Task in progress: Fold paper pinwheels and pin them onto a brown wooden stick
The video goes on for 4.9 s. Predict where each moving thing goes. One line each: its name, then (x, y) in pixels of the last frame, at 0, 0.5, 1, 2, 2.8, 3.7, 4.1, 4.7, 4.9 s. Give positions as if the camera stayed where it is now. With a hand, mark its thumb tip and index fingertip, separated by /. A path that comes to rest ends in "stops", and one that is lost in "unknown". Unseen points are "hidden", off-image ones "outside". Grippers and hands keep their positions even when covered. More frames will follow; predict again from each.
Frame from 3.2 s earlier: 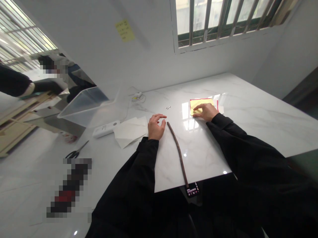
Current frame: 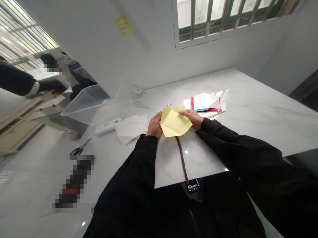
yellow paper sheet: (174, 122) (179, 124) (174, 121) (173, 118) (173, 118) (174, 119) (174, 119) (176, 113) (179, 109)
left hand: (165, 111)/(169, 111) (169, 115)/(174, 113) (172, 120)/(171, 115) (171, 117)/(170, 114) (173, 118)/(172, 115) (174, 120)/(173, 118) (175, 121)/(173, 118) (168, 115)/(165, 108) (171, 120)/(170, 113)
right hand: (178, 113)/(175, 114) (176, 115)/(175, 115) (180, 106)/(176, 113) (175, 119)/(178, 119) (174, 118)/(178, 118) (174, 119)/(178, 118) (174, 119)/(179, 120) (177, 112)/(178, 114) (179, 107)/(181, 110)

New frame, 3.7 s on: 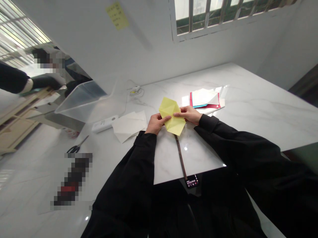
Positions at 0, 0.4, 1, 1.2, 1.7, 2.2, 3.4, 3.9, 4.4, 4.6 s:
yellow paper sheet: (172, 116) (172, 115) (174, 110) (177, 106) (176, 104) (175, 105) (172, 107) stops
left hand: (172, 116)/(171, 115) (172, 117)/(171, 114) (166, 112)/(162, 105) (169, 117)/(167, 109) (173, 116)/(169, 116) (176, 118)/(171, 118) (174, 115)/(166, 107) (174, 115)/(172, 115) stops
right hand: (172, 116)/(176, 115) (172, 116)/(177, 116) (174, 109)/(176, 111) (176, 104)/(179, 107) (175, 106)/(179, 108) (174, 107)/(177, 109) (173, 112)/(174, 112) (172, 117)/(173, 116) stops

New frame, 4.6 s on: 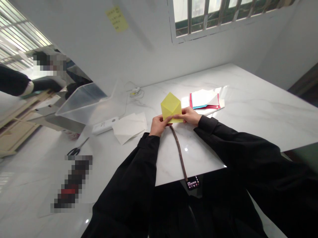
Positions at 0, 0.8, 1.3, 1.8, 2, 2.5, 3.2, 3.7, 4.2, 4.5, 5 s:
yellow paper sheet: (171, 108) (172, 107) (174, 104) (174, 103) (174, 104) (174, 103) (173, 104) (171, 109) (170, 112) (170, 114) (171, 118)
left hand: (174, 116)/(172, 117) (174, 116)/(172, 117) (172, 115)/(170, 120) (172, 115)/(169, 120) (171, 114)/(168, 121) (174, 114)/(171, 118) (179, 116)/(176, 121) (171, 113)/(170, 111) (173, 117)/(171, 114) (170, 115)/(165, 109) (166, 116)/(167, 114)
right hand: (172, 117)/(173, 118) (173, 114)/(174, 115) (174, 112)/(174, 112) (175, 111)/(175, 112) (175, 111)/(175, 112) (174, 110)/(174, 111) (172, 110)/(173, 112) (172, 116)/(173, 117) (172, 118)/(171, 116) stops

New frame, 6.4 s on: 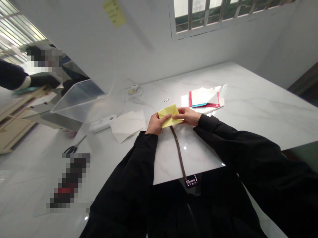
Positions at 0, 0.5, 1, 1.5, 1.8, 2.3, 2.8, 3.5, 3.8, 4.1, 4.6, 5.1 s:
left hand: (172, 115)/(170, 113) (173, 115)/(171, 113) (165, 108)/(165, 112) (163, 107)/(166, 110) (165, 109)/(167, 111) (172, 113)/(171, 115) (172, 112)/(170, 117) (176, 114)/(173, 117) (175, 114)/(172, 116) (172, 113)/(170, 116) (169, 111)/(169, 114) (168, 110)/(169, 114)
right hand: (171, 118)/(169, 115) (170, 115)/(170, 113) (171, 115)/(170, 113) (171, 114)/(171, 112) (171, 114)/(171, 112) (171, 113)/(171, 111) (170, 114)/(170, 112) (173, 107)/(176, 111) (173, 106)/(176, 111) (174, 104)/(178, 110) (170, 117)/(173, 118) (169, 117)/(172, 118)

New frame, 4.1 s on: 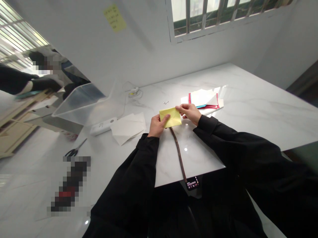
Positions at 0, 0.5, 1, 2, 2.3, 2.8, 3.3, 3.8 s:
left hand: (172, 115)/(170, 117) (169, 113)/(169, 116) (168, 112)/(169, 116) (164, 111)/(161, 111) (163, 111)/(161, 112) (164, 111)/(162, 113) (165, 111)/(162, 114) (173, 117)/(171, 116)
right hand: (174, 107)/(178, 112) (170, 119)/(173, 120) (169, 119)/(172, 120) (172, 119)/(172, 121) (172, 119)/(171, 120) (172, 120)/(171, 120) (172, 120)/(170, 119) (171, 117)/(171, 116)

